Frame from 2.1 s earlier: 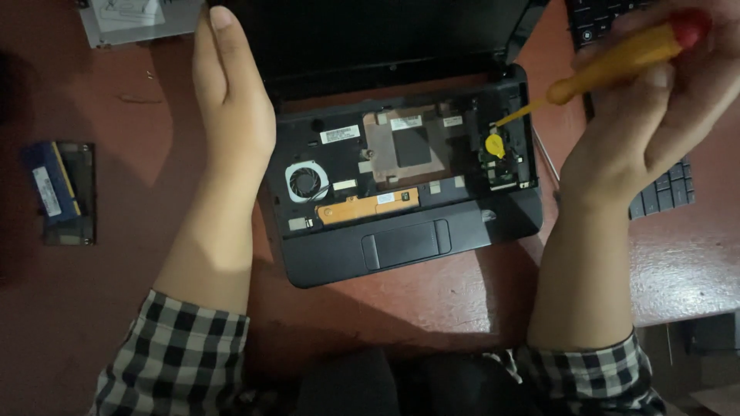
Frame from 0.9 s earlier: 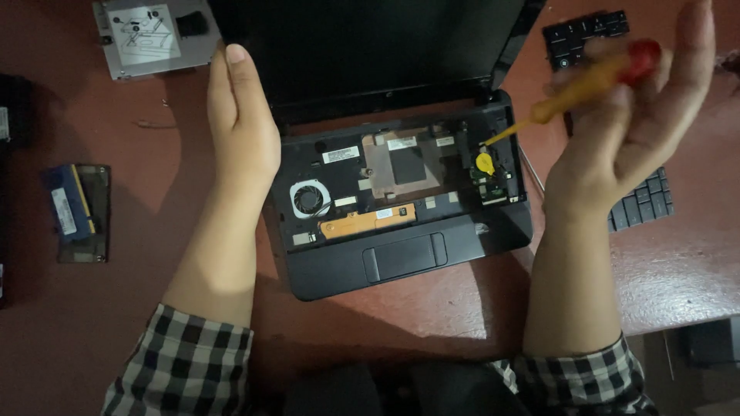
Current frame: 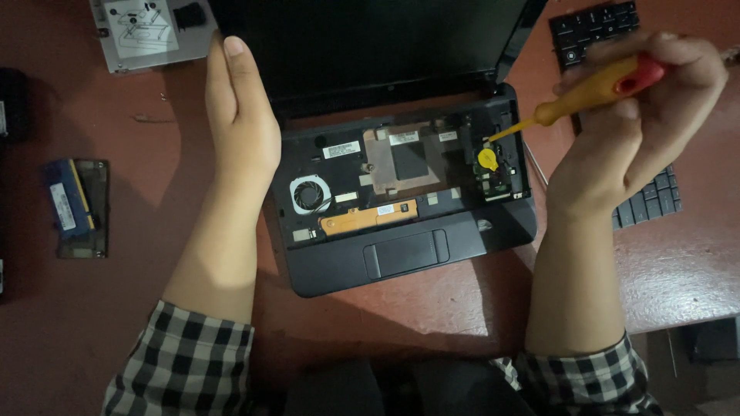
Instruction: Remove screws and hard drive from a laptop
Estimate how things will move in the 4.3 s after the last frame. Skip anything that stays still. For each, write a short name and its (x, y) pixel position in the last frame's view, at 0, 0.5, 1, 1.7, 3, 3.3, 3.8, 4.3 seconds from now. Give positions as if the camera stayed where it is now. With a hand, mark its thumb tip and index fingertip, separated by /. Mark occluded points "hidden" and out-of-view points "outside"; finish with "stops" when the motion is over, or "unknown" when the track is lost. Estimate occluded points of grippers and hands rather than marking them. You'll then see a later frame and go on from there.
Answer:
yellow screwdriver with red cap: (576, 101) (575, 102) (567, 92) (577, 82) (636, 140) (635, 142) (617, 153) (627, 132)
tiny black screw: (487, 141) (487, 141) (487, 141) (455, 133) hidden hidden hidden hidden
left hand: (231, 48)/(248, 16) (228, 47)/(249, 19) (221, 46)/(244, 17) (405, 162)/(385, 105) (187, 172)/(190, 159) (193, 168)/(189, 161) (197, 168)/(193, 164) (297, 106)/(211, 34)
right hand: (627, 92)/(658, 51) (596, 84)/(640, 51) (586, 69)/(657, 22) (648, 68)/(715, 23) (684, 112)/(733, 82) (672, 115)/(717, 97) (630, 126)/(686, 117) (644, 126)/(704, 76)

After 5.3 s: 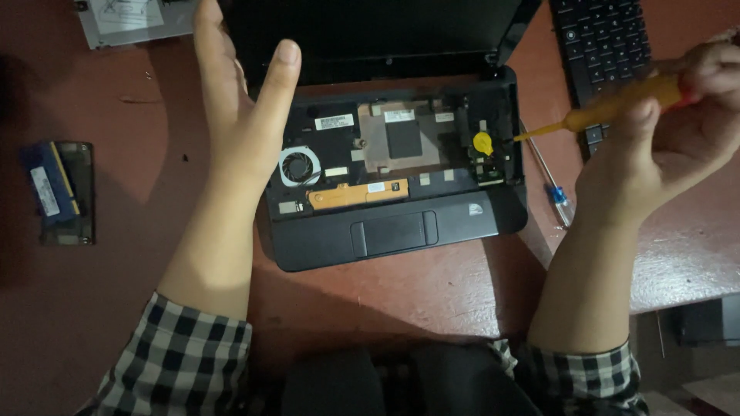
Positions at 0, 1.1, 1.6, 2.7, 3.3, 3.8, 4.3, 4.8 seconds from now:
yellow screwdriver with red cap: (607, 110) (630, 107) (629, 101) (619, 105) (621, 93) (620, 100) (625, 106) (620, 101)
right hand: (660, 108)/(689, 71) (690, 89)/(713, 62) (673, 90)/(729, 54) (671, 101)/(709, 62) (662, 86)/(717, 57) (673, 100)/(695, 55) (676, 102)/(693, 64) (642, 95)/(733, 62)

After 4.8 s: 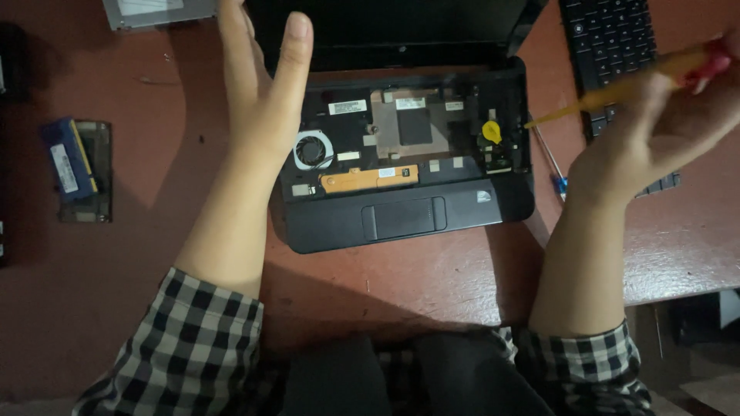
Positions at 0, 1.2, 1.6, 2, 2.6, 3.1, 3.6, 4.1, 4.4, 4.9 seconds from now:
yellow screwdriver with red cap: (629, 89) (647, 92) (643, 86) (638, 87) (632, 85) (632, 87) (632, 90) (600, 129) (592, 159) (588, 142)
left hand: (299, 30)/outside (311, 28)/outside (343, 45)/outside (345, 43)/outside (343, 42)/outside (344, 42)/outside (344, 42)/outside (344, 45)/outside stops
right hand: (650, 84)/outside (718, 83)/(719, 53) (669, 88)/outside (667, 92)/(732, 65) (662, 91)/(658, 59) (669, 81)/(696, 54) (691, 85)/(695, 56) (565, 112)/(566, 113) (529, 136)/(527, 134) (523, 143)/(527, 133)

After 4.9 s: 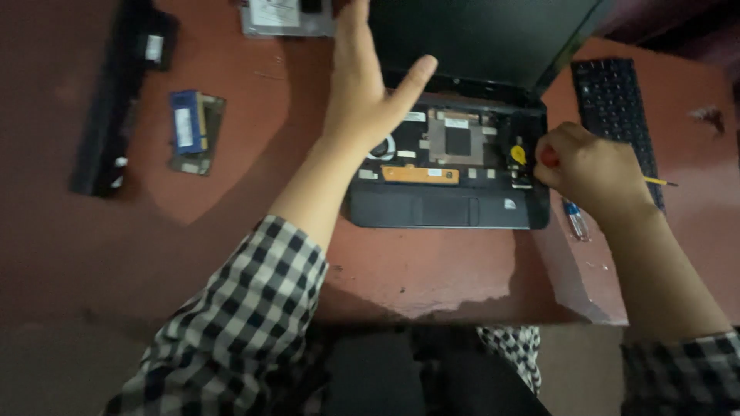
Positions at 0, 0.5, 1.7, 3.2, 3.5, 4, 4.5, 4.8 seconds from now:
yellow screwdriver with red cap: (601, 168) (531, 152) (383, 118) (593, 190) (602, 190) (580, 172) (586, 179) (588, 171)
left hand: (429, 62)/outside (379, 32)/outside unknown
right hand: (545, 165)/(549, 157) (493, 157)/(495, 139) (355, 122)/(356, 110) (593, 167)/(650, 176) (634, 160)/(650, 173) (600, 165)/(617, 136) (623, 183)/(623, 159) (632, 168)/(634, 138)

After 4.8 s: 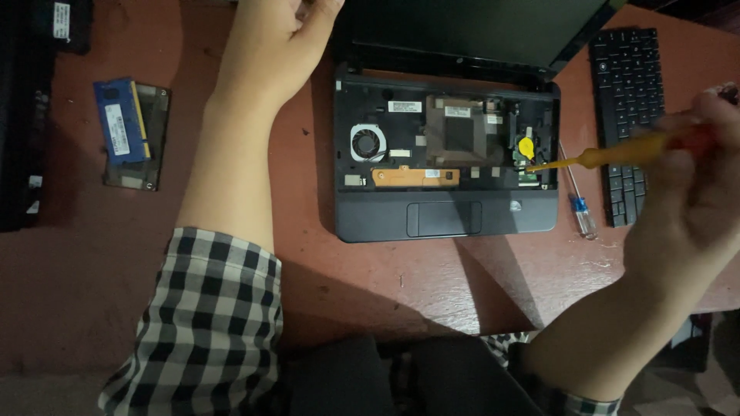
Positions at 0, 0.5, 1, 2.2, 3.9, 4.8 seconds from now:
yellow screwdriver with red cap: (621, 153) (623, 155) (619, 157) (625, 158) (637, 153) (637, 146)
left hand: outside outside outside (325, 3)/(315, 22) (463, 94)/(465, 80) (337, 119)/(330, 117)
right hand: (675, 150)/(684, 115) (688, 173)/(667, 135) (663, 155)/(678, 133) (683, 169)/(689, 129) (702, 165)/(729, 149) (697, 159)/outside

